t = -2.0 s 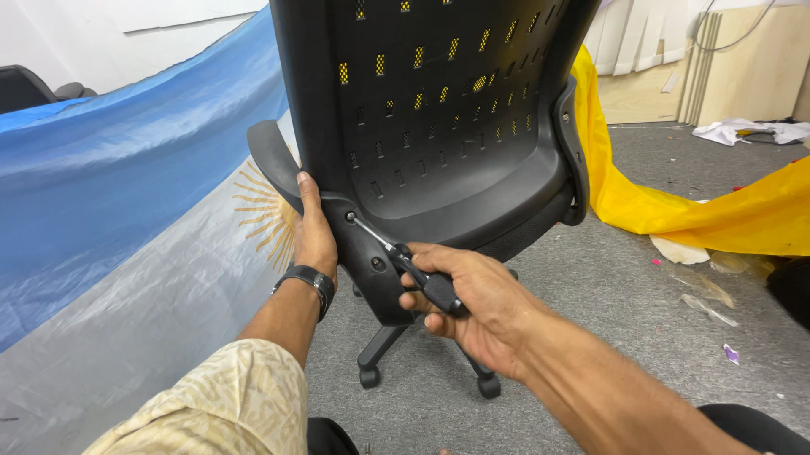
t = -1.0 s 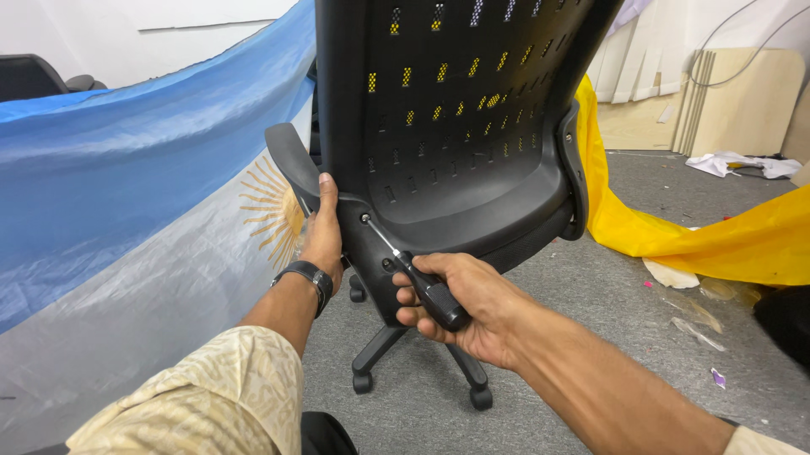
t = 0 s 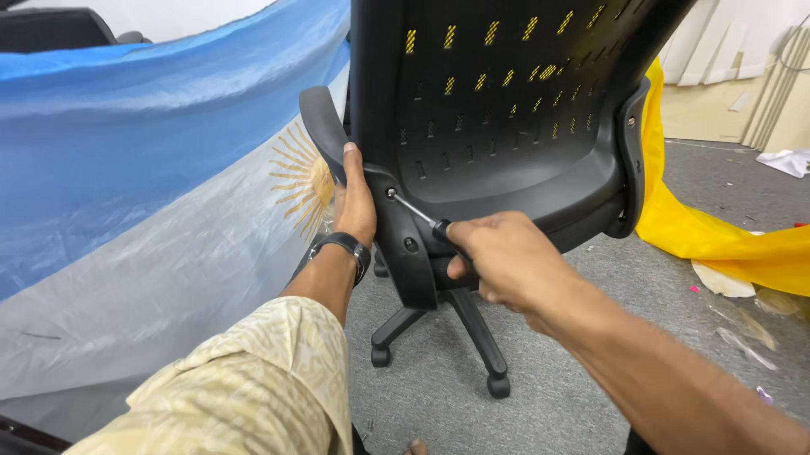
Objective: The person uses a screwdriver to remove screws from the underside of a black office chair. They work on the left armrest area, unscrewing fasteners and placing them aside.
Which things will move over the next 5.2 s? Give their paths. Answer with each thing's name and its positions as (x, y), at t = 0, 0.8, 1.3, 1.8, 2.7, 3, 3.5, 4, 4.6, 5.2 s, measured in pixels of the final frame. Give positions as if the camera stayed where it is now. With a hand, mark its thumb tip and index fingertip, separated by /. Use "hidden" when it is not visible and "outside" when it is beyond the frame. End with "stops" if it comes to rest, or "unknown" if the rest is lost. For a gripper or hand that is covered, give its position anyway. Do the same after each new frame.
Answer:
black-handled Phillips screwdriver: (443, 230) (449, 239) (452, 233) (453, 249) (446, 254) (462, 251) (459, 255) (456, 245) (464, 253) (467, 251)
left hand: (353, 145)/(344, 179) (347, 155)/(345, 189) (352, 155)/(341, 188) (361, 159)/(346, 192) (367, 161)/(357, 186) (369, 160)/(355, 189) stops
right hand: (459, 229)/(459, 250) (466, 222)/(460, 249) (450, 243)/(461, 243) (470, 238)/(451, 262) (462, 238)/(440, 271) (478, 242)/(464, 269) (466, 242)/(451, 282) (458, 251)/(458, 275) (481, 246)/(461, 270) (482, 246)/(460, 270)

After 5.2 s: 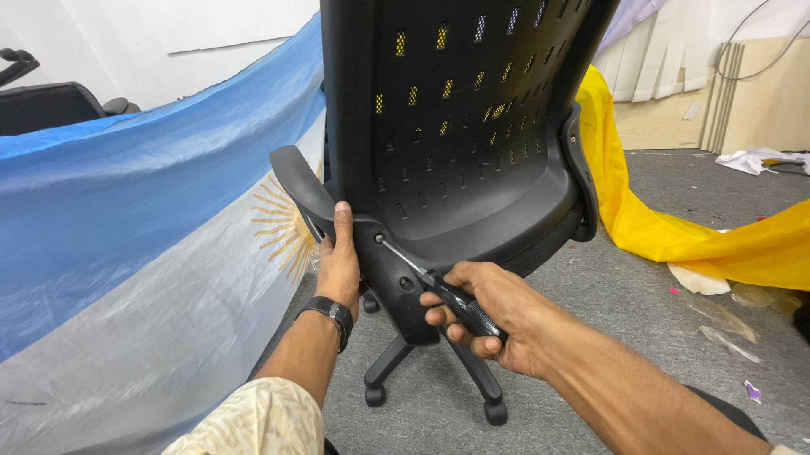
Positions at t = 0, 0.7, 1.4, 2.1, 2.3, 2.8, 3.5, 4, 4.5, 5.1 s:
black-handled Phillips screwdriver: (438, 287) (433, 294) (438, 279) (435, 296) (434, 283) (424, 299) (431, 290) (425, 292) (431, 289) (434, 290)
left hand: (343, 210)/(334, 232) (343, 208)/(334, 233) (343, 210)/(336, 233) (341, 210)/(332, 234) (340, 210)/(333, 233) (339, 208)/(332, 234) (338, 214)/(346, 238) (369, 243)/(337, 250) (375, 249)/(341, 249) (378, 247)/(344, 248)
right hand: (451, 281)/(433, 306) (441, 283)/(419, 313) (432, 290)/(448, 295) (436, 289)/(435, 310) (430, 294)/(445, 297) (418, 302)/(425, 314) (421, 296)/(431, 306) (417, 289)/(421, 307) (437, 278)/(410, 300) (450, 279)/(424, 307)

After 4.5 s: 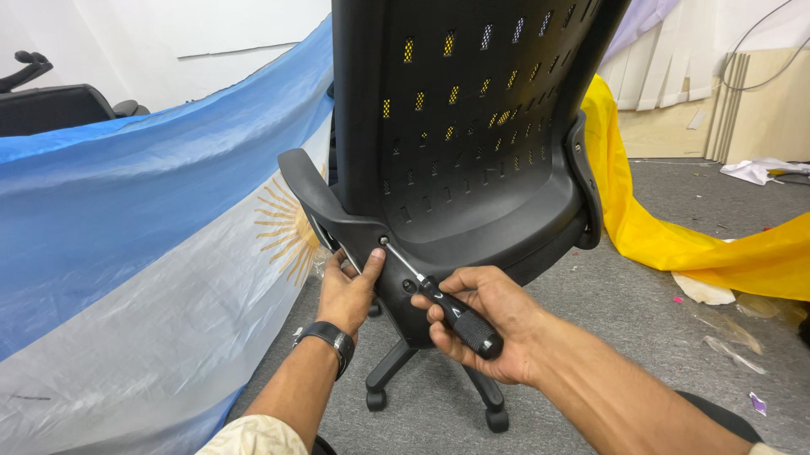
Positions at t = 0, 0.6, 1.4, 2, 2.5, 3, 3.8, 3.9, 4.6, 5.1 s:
left hand: (380, 252)/(346, 251) (384, 250)/(349, 250) (387, 256)/(368, 251) stops
right hand: (443, 282)/(416, 303) (455, 283)/(429, 310) (437, 280)/(411, 302) (440, 281)/(416, 311) (423, 288)/(427, 315) (435, 280)/(433, 302) (423, 287)/(434, 305) (428, 281)/(433, 308) (430, 277)/(425, 308) (421, 290)/(437, 306)

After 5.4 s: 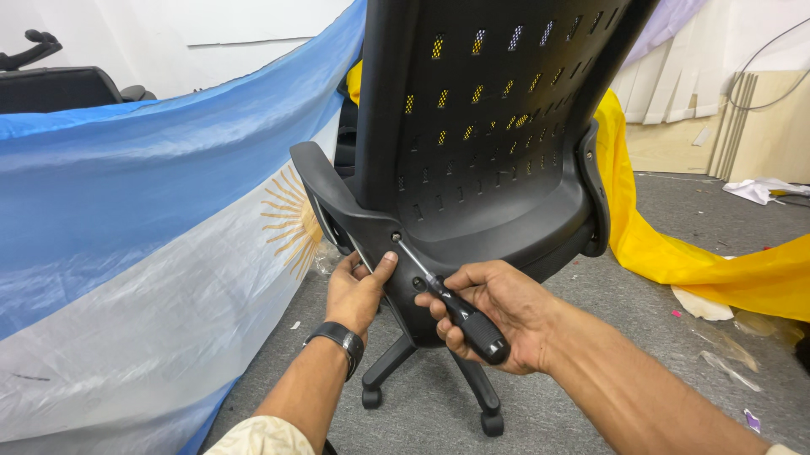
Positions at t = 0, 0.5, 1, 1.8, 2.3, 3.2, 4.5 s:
left hand: (393, 255)/(370, 251) (383, 240)/(325, 234) (384, 242)/(332, 238) (381, 243)/(336, 239) (397, 245)/(337, 230) (383, 224)/(338, 230) (385, 225)/(342, 232)
right hand: (446, 282)/(428, 306) (437, 277)/(411, 305) (439, 277)/(440, 305) (430, 286)/(429, 311) (434, 288)/(434, 309) (464, 283)/(450, 311) (454, 287)/(446, 316)

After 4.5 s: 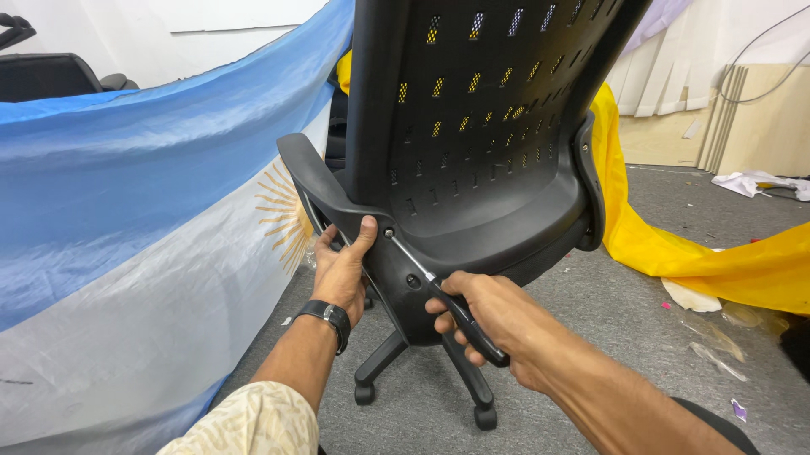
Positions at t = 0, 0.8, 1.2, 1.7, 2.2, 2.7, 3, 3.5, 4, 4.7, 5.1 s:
black-handled Phillips screwdriver: (443, 293) (438, 297) (441, 297) (447, 289) (440, 311) (441, 303) (443, 302) (445, 303) (444, 305) (448, 296) (454, 281)
small metal screw: (389, 233) (389, 233) (389, 233) (389, 233) (389, 233) (386, 232) hidden hidden hidden (390, 236) (404, 244)
left hand: (374, 221)/(331, 228) (371, 221)/(328, 231) (372, 222)/(330, 231) (373, 223)/(328, 234) (367, 238)/(314, 233) (379, 234)/(379, 227) (382, 236)/(381, 234) (379, 236)/(370, 235) (383, 232)/(374, 230) (386, 234)/(378, 236) (393, 252)/(392, 251)
right hand: (445, 283)/(437, 313) (436, 276)/(416, 305) (421, 285)/(432, 305) (435, 279)/(441, 299) (439, 289)/(421, 314) (433, 288)/(427, 306) (435, 285)/(427, 305) (440, 290)/(430, 306) (438, 288)/(427, 307) (426, 283)/(429, 304) (430, 263)/(426, 285)

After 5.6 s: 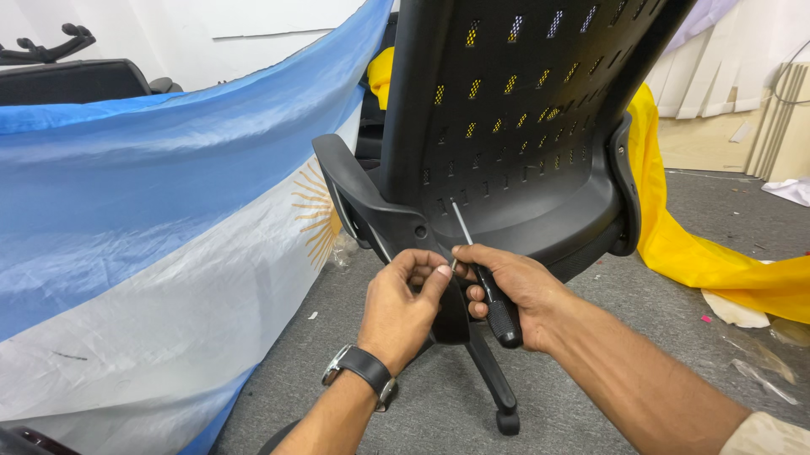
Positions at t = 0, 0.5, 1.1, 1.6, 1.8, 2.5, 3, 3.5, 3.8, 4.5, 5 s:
black-handled Phillips screwdriver: (482, 272) (516, 285) (779, 407) outside outside outside outside outside outside outside (649, 429)
small metal screw: (453, 264) (462, 268) (693, 352) outside outside outside outside outside outside outside hidden
left hand: (444, 271)/(442, 269) (471, 281)/(472, 277) (704, 366)/(703, 375) outside outside outside outside outside outside outside (587, 312)/(589, 313)
right hand: (458, 250)/(465, 271) (486, 277)/(480, 274) (728, 379)/(703, 378) outside outside outside outside outside outside outside (655, 412)/(628, 419)

